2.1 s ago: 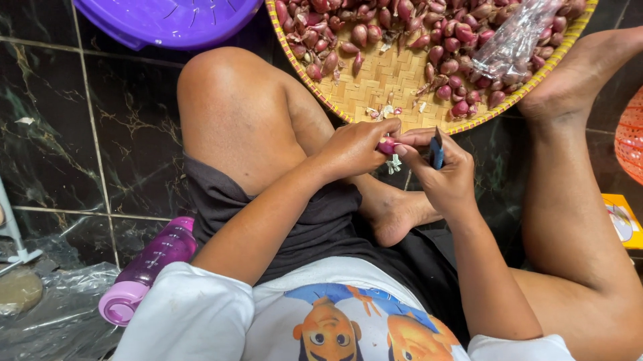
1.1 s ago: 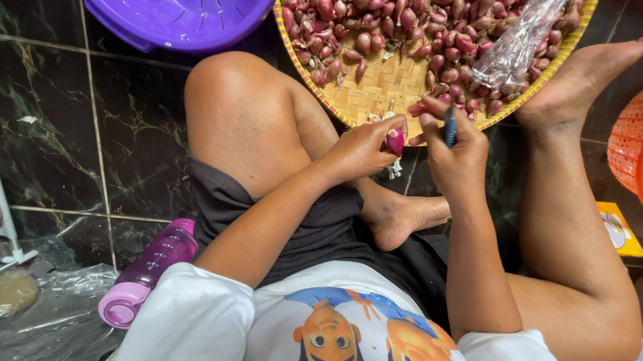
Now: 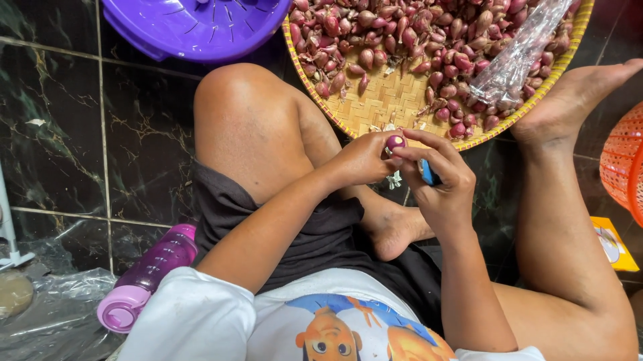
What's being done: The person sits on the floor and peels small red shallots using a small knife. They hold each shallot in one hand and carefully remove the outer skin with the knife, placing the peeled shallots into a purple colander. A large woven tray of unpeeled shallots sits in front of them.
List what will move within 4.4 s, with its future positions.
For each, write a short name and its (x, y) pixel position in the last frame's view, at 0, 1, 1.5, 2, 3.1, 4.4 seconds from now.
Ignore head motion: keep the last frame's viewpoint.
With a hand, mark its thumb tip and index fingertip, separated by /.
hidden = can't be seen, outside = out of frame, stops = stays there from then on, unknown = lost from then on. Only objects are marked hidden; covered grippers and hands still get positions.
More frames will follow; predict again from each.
small blue-handled knife: (426, 171) (432, 161) (443, 151) (411, 154) (408, 151) (420, 139)
left hand: (398, 155)/(404, 156) (395, 163)/(405, 149) (397, 155)/(403, 150) (397, 155)/(401, 147) (396, 156)/(403, 147) (389, 148)/(392, 130)
right hand: (397, 156)/(396, 151) (412, 152)/(406, 141) (418, 136)/(412, 134) (414, 157)/(406, 130) (410, 154)/(408, 137) (384, 140)/(395, 121)

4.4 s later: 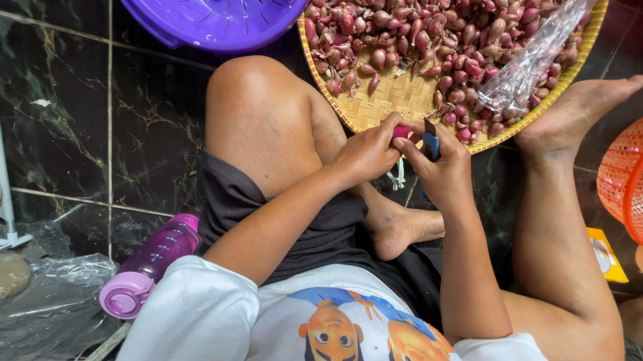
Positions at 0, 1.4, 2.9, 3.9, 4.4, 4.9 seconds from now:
small blue-handled knife: (431, 141) (439, 10) (446, 175) (418, 180) stops
small red shallot: (401, 133) outside stops
left hand: (399, 149)/(403, 130) (387, 153)/(393, 147) (411, 161)/(406, 153) (401, 155)/(402, 154) (407, 152)/(403, 153) (414, 159)/(404, 154)
right hand: (395, 140)/(407, 122) (415, 8)/outside (424, 159)/(424, 139) (405, 172)/(416, 149) (409, 169)/(418, 153) (409, 168)/(419, 155)

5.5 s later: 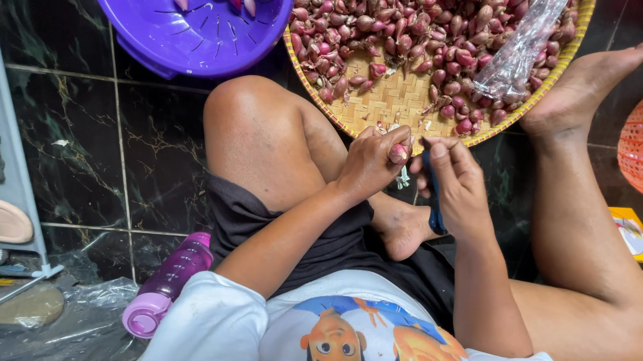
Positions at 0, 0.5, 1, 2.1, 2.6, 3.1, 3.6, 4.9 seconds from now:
small blue-handled knife: (430, 178) (434, 180) (436, 168) (442, 178) (435, 183) (430, 188) (429, 190) (450, 190)
small red shallot: (398, 153) (397, 149) (401, 152) (400, 163) (402, 160) (402, 161) (400, 167) (401, 171)
left hand: (406, 154)/(397, 155) (402, 149)/(394, 151) (401, 159)/(404, 143) (417, 173)/(410, 161) (419, 170)/(403, 161) (407, 174)/(408, 163) (408, 177)/(408, 167) (406, 176)/(402, 167)
right hand: (438, 147)/(424, 143) (413, 164)/(409, 136) (392, 163)/(404, 145) (408, 175)/(406, 150) (427, 184)/(418, 148) (411, 178)/(415, 157) (409, 178)/(407, 165) (406, 178)/(411, 171)

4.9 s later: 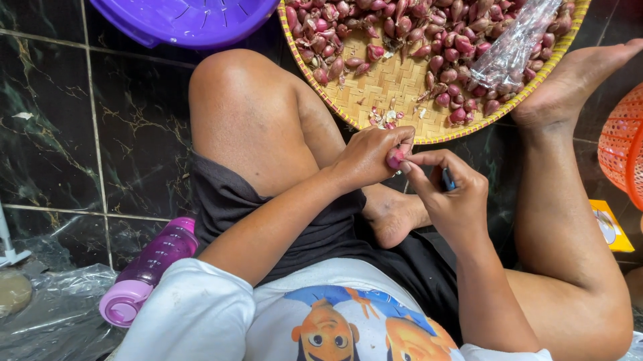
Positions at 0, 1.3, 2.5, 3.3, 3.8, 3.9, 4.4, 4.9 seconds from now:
small blue-handled knife: (447, 178) (428, 181) (430, 174) (444, 168) (455, 168) (456, 168) (455, 174) (448, 180)
small red shallot: (397, 158) (396, 142) (401, 144) (400, 143) (410, 145) (413, 145) (403, 149) (401, 149)
left hand: (400, 164)/(398, 154) (401, 157)/(406, 140) (405, 154)/(405, 135) (409, 150)/(407, 138) (416, 160)/(414, 144) (417, 160)/(416, 143) (410, 163)/(413, 149) (412, 164)/(412, 144)
right hand: (403, 165)/(409, 158) (397, 151)/(400, 152) (399, 149)/(398, 145) (409, 144)/(416, 134) (422, 150)/(426, 149) (427, 150)/(432, 148) (411, 158)/(420, 143) (407, 160)/(414, 155)

